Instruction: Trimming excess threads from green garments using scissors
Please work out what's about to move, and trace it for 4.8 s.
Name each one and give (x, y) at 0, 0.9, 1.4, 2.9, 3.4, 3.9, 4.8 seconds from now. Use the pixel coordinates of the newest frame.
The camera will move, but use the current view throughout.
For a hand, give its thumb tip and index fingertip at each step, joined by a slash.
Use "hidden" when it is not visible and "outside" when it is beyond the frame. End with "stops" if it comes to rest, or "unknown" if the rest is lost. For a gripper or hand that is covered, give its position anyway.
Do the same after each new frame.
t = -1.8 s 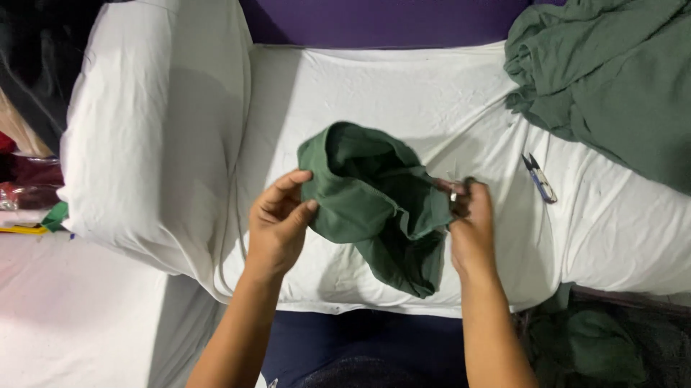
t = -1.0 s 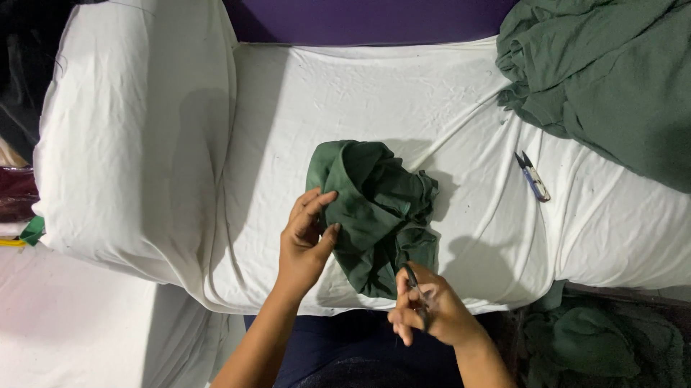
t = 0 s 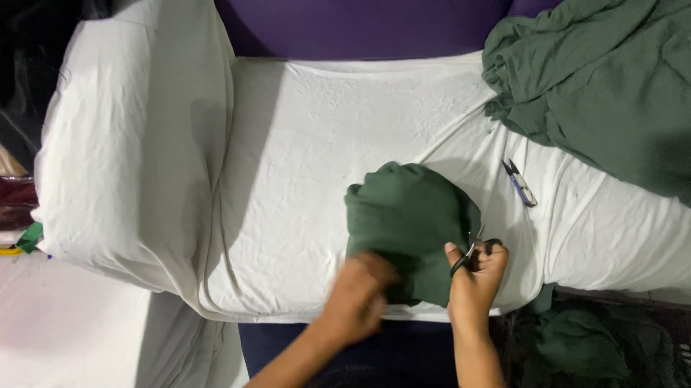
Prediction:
black-handled scissors: (473, 252) (482, 257) (451, 242) outside (423, 318) (556, 353) outside
small dark green garment: (410, 228) (348, 226) (355, 229) (526, 47) (600, 61) stops
green collared shirt with tag: (578, 347) (578, 347) (578, 347) (578, 347) (578, 347) (603, 370) (593, 381)
left hand: (377, 284)/(388, 279) (337, 240)/(310, 201) (317, 234)/(315, 223) (329, 227)/(340, 213) (404, 294)/(421, 268) (499, 346)/(504, 335) (535, 350)/(541, 342)
right hand: (452, 247)/(478, 245) (455, 253)/(490, 235) (430, 246)/(457, 238) outside (405, 328)/(433, 305) (562, 366)/(588, 368) (512, 387)/outside

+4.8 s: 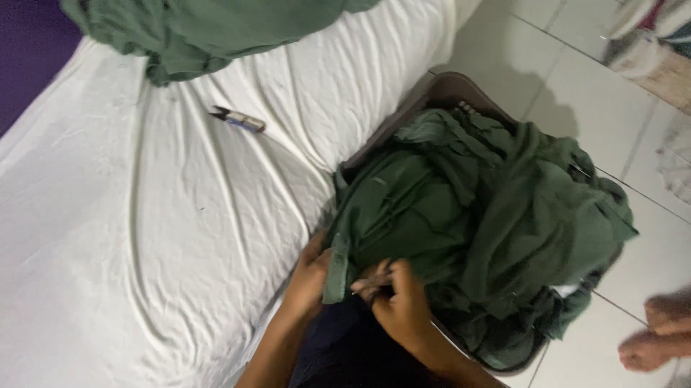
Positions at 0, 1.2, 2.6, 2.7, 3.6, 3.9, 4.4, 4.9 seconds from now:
black-handled scissors: (378, 281) (304, 312) (177, 353) (185, 332) (198, 273) (217, 195) (228, 266) (230, 264)
green collared shirt with tag: (394, 221) (211, 375) (9, 387) outside (55, 367) outside (93, 358) (103, 343)
left hand: (344, 246)/(349, 230) outside/(169, 364) outside outside outside outside outside outside
right hand: (362, 283)/(385, 272) (312, 322)/(309, 284) (193, 360)/(185, 331) (196, 333)/(180, 321) (203, 274)/(191, 263) (198, 216)/(200, 190) (216, 298)/(212, 256) (240, 270)/(230, 250)

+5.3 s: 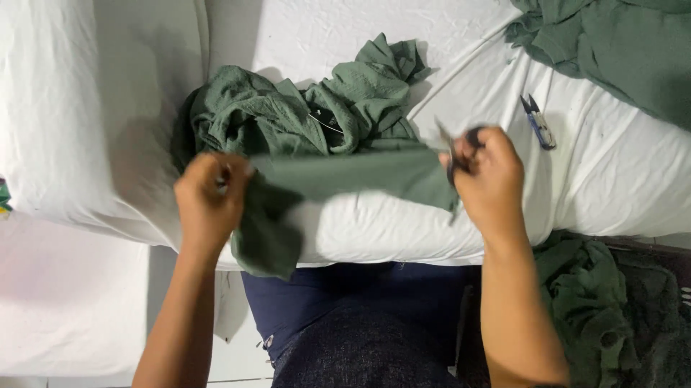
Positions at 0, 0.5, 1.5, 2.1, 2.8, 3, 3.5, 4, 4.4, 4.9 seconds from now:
black-handled scissors: (457, 151) (442, 207) (481, 192) (472, 221) (505, 245) (506, 251) (510, 235) (437, 211) (585, 224) (509, 222)
green collared shirt with tag: (308, 140) (305, 140) (306, 143) (308, 162) (308, 169) (313, 175) (312, 166) (307, 165) (338, 167) (330, 177)
left hand: (250, 170)/(245, 170) (322, 222)/(327, 209) (317, 188)/(324, 184) (334, 236)/(346, 218) (374, 265)/(377, 247) (378, 278)/(385, 250) (333, 207)/(327, 235) (319, 220)/(330, 181) (235, 181)/(245, 138) (259, 211)/(270, 195)
right hand: (438, 158)/(462, 145) (411, 212)/(436, 199) (449, 188)/(473, 186) (450, 230)/(466, 214) (468, 250)/(490, 237) (468, 255)/(488, 244) (490, 245)/(515, 226) (421, 229)/(431, 202) (525, 226)/(563, 205) (486, 244)/(503, 214)

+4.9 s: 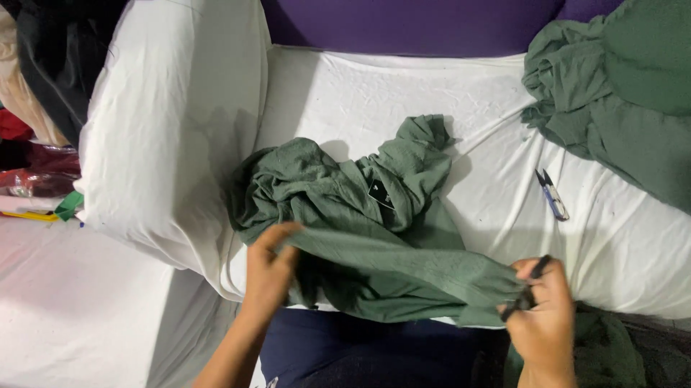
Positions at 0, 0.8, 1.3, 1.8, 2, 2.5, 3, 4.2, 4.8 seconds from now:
black-handled scissors: (526, 288) (422, 228) (439, 221) (562, 193) (535, 147) (428, 239) (436, 208) (446, 237) (438, 226)
green collared shirt with tag: (362, 226) (375, 231) (382, 232) (389, 233) (383, 219) (371, 218) (364, 223) stops
left hand: (294, 250)/(306, 236) (337, 228)/(341, 195) (320, 185)/(338, 175) (291, 177)/(320, 149) (292, 148)/(297, 132) (363, 234)/(363, 218) (348, 162)/(338, 158) (377, 240)/(371, 230) (351, 208)/(354, 191)
right hand: (503, 308)/(520, 279) (403, 243)/(426, 224) (419, 243)/(449, 205) (494, 206)/(530, 184) (476, 177)/(520, 155) (417, 250)/(434, 222) (409, 201)/(431, 187) (422, 242)/(439, 234) (431, 240)/(457, 222)

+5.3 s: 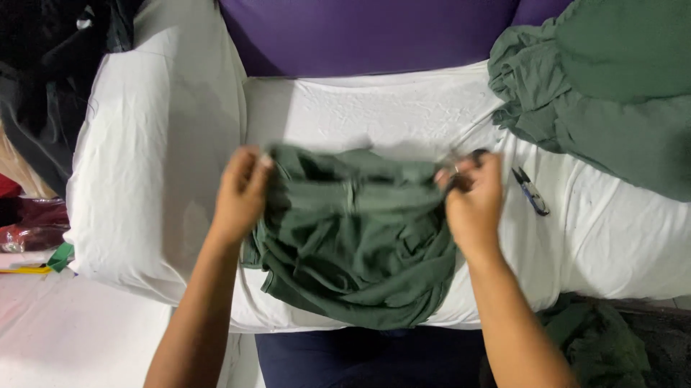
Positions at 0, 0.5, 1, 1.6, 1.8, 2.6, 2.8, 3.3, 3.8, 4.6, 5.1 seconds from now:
black-handled scissors: (459, 169) (500, 159) (428, 208) (448, 231) (406, 222) (483, 211) (454, 222) (401, 223) (446, 247) (443, 232) (457, 247)
left hand: (272, 164)/(275, 161) (247, 157)/(253, 159) (302, 226)/(294, 205) (377, 256)/(377, 233) (382, 270)/(391, 262) (306, 230)/(315, 219) (353, 250)/(369, 238) (391, 266)/(386, 258) (385, 251)/(377, 193) (366, 213)/(375, 220) (379, 213)/(373, 202)
right hand: (437, 172)/(463, 162) (453, 157)/(487, 152) (418, 221)/(441, 204) (415, 235)/(445, 210) (392, 234)/(420, 219) (452, 199)/(475, 203) (430, 215)/(444, 211) (386, 233)/(417, 218) (417, 247)/(434, 240) (424, 230)/(452, 233) (423, 242)/(452, 239)

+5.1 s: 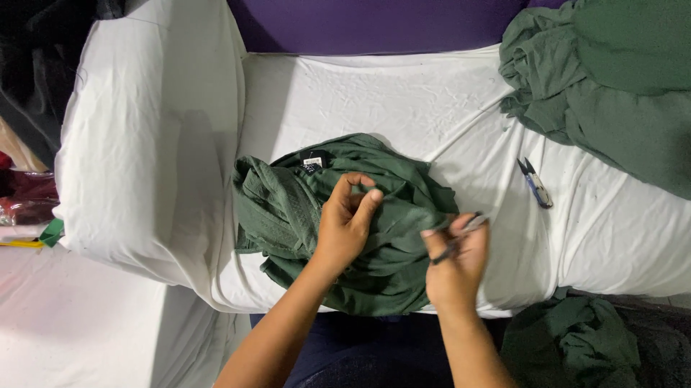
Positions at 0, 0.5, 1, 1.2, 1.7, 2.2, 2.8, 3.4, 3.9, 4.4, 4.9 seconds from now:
black-handled scissors: (458, 237) (536, 244) (440, 238) (405, 244) (517, 223) (457, 229) (445, 278) (460, 181) (372, 241) (358, 249) (416, 253)
green collared shirt with tag: (345, 221) (348, 222) (356, 227) (350, 222) (363, 229) (354, 228) (359, 228) (364, 228) (356, 227) stops
left hand: (379, 200)/(374, 189) (407, 236)/(409, 209) (270, 199)/(257, 187) (365, 247)/(368, 226) (318, 241)/(318, 223) (305, 268)/(307, 265) (355, 219)/(356, 206) (332, 223)/(315, 185) (296, 196)/(291, 196) (296, 208)/(290, 207) (325, 242)/(318, 222)
right hand: (424, 231)/(453, 229) (503, 229)/(529, 238) (409, 229)/(434, 213) (384, 246)/(392, 207) (487, 220)/(513, 218) (440, 233)/(462, 223) (419, 278)/(439, 269) (440, 192)/(463, 171) (368, 252)/(384, 237) (349, 252)/(368, 237) (388, 249)/(406, 241)

